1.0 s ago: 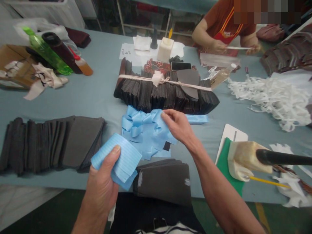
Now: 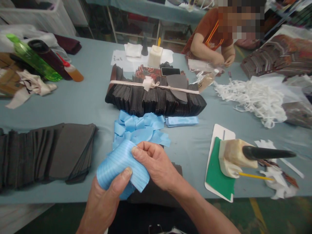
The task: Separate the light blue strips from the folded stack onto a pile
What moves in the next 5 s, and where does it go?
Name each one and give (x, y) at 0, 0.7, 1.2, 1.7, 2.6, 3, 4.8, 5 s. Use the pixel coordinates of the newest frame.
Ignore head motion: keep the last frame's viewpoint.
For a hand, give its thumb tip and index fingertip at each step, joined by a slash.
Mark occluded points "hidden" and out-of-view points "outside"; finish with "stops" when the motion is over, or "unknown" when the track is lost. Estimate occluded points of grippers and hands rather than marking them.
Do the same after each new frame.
folded stack of light blue strips: (121, 163) (124, 162) (120, 162) (112, 163) (108, 161) (126, 162) (132, 164) (130, 164)
light blue strip: hidden hidden hidden (136, 146) (143, 130) hidden hidden hidden
left hand: (132, 165)/(132, 163) (135, 161)/(136, 159) (131, 160)/(127, 158) (121, 158)/(114, 150) (116, 151)/(107, 149) (133, 154)/(129, 148) (143, 165)/(140, 165) (143, 163)/(140, 157)
right hand: (125, 148)/(137, 159) (133, 144)/(139, 157) (126, 152)/(136, 162) (143, 135)/(146, 146) (149, 122)/(150, 124) (119, 158)/(130, 153) (133, 148)/(145, 160) (131, 153)/(145, 163)

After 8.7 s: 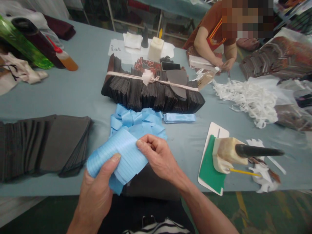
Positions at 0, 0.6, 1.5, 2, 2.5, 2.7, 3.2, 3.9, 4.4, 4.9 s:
folded stack of light blue strips: (116, 156) (104, 156) (123, 155) (121, 157) (125, 156) (125, 156) (124, 155) (119, 156) (110, 155) (109, 156)
light blue strip: (131, 146) (152, 119) hidden hidden hidden hidden hidden hidden hidden hidden
left hand: (123, 154)/(120, 150) (115, 147)/(108, 145) (135, 156)/(131, 170) (133, 160)/(131, 171) (134, 160)/(132, 167) (134, 159)/(133, 171) (134, 159)/(131, 171) (125, 156)/(126, 162) (123, 157)/(113, 173) (125, 158)/(115, 172)
right hand: (135, 139)/(141, 149) (155, 111)/(158, 121) (129, 138)/(136, 153) (131, 139)/(132, 156) (135, 139)/(135, 157) (135, 139)/(135, 156) (132, 139)/(133, 155) (124, 145)/(135, 156) (124, 150)/(128, 157) (137, 135)/(138, 144)

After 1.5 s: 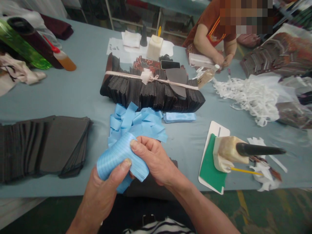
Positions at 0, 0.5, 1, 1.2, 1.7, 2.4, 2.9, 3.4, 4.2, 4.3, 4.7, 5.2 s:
folded stack of light blue strips: (121, 157) (120, 159) (123, 158) (123, 157) (122, 157) (117, 158) (109, 157) (108, 157) (79, 157) (74, 157) (109, 161) (115, 157)
light blue strip: hidden hidden hidden hidden hidden hidden hidden (128, 145) (149, 122) (145, 122) hidden hidden
left hand: (133, 157)/(130, 172) (132, 161)/(129, 173) (133, 161)/(131, 169) (133, 161)/(132, 172) (133, 161)/(130, 173) (124, 158)/(126, 163) (121, 159)/(112, 175) (124, 160)/(113, 174) unknown
right hand: (126, 140)/(135, 155) (129, 141)/(131, 158) (132, 141)/(134, 158) (133, 140)/(134, 158) (130, 140)/(132, 157) (122, 146)/(134, 157) (122, 151)/(127, 158) (135, 136)/(137, 145) (155, 113)/(157, 121) (150, 114)/(150, 119) (119, 162)/(126, 143) (154, 111)/(133, 121)

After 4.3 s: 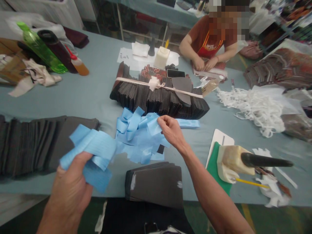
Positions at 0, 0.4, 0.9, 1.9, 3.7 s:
folded stack of light blue strips: (92, 154) (121, 161) (125, 157) (131, 159) (122, 151)
left hand: (109, 149)/(91, 153) (124, 150)/(118, 150) (135, 155)/(129, 152) (144, 164)/(138, 173) (128, 154)/(127, 155)
right hand: (158, 119)/(158, 123) (130, 162)/(135, 144) (168, 116)/(146, 124) (137, 146)/(141, 164) (127, 163)/(128, 152)

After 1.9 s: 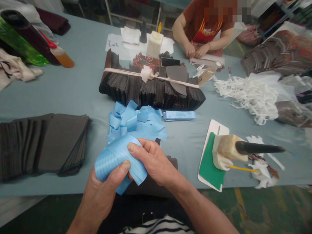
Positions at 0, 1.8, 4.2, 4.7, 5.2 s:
folded stack of light blue strips: (118, 157) (111, 149) (119, 149) (118, 149) (109, 147)
left hand: (134, 161)/(128, 172) (119, 151)/(118, 152) unknown
right hand: (121, 145)/(130, 162) (114, 163)/(117, 149) (127, 130)/(128, 152) (123, 132)/(130, 148) (114, 161)/(113, 149)

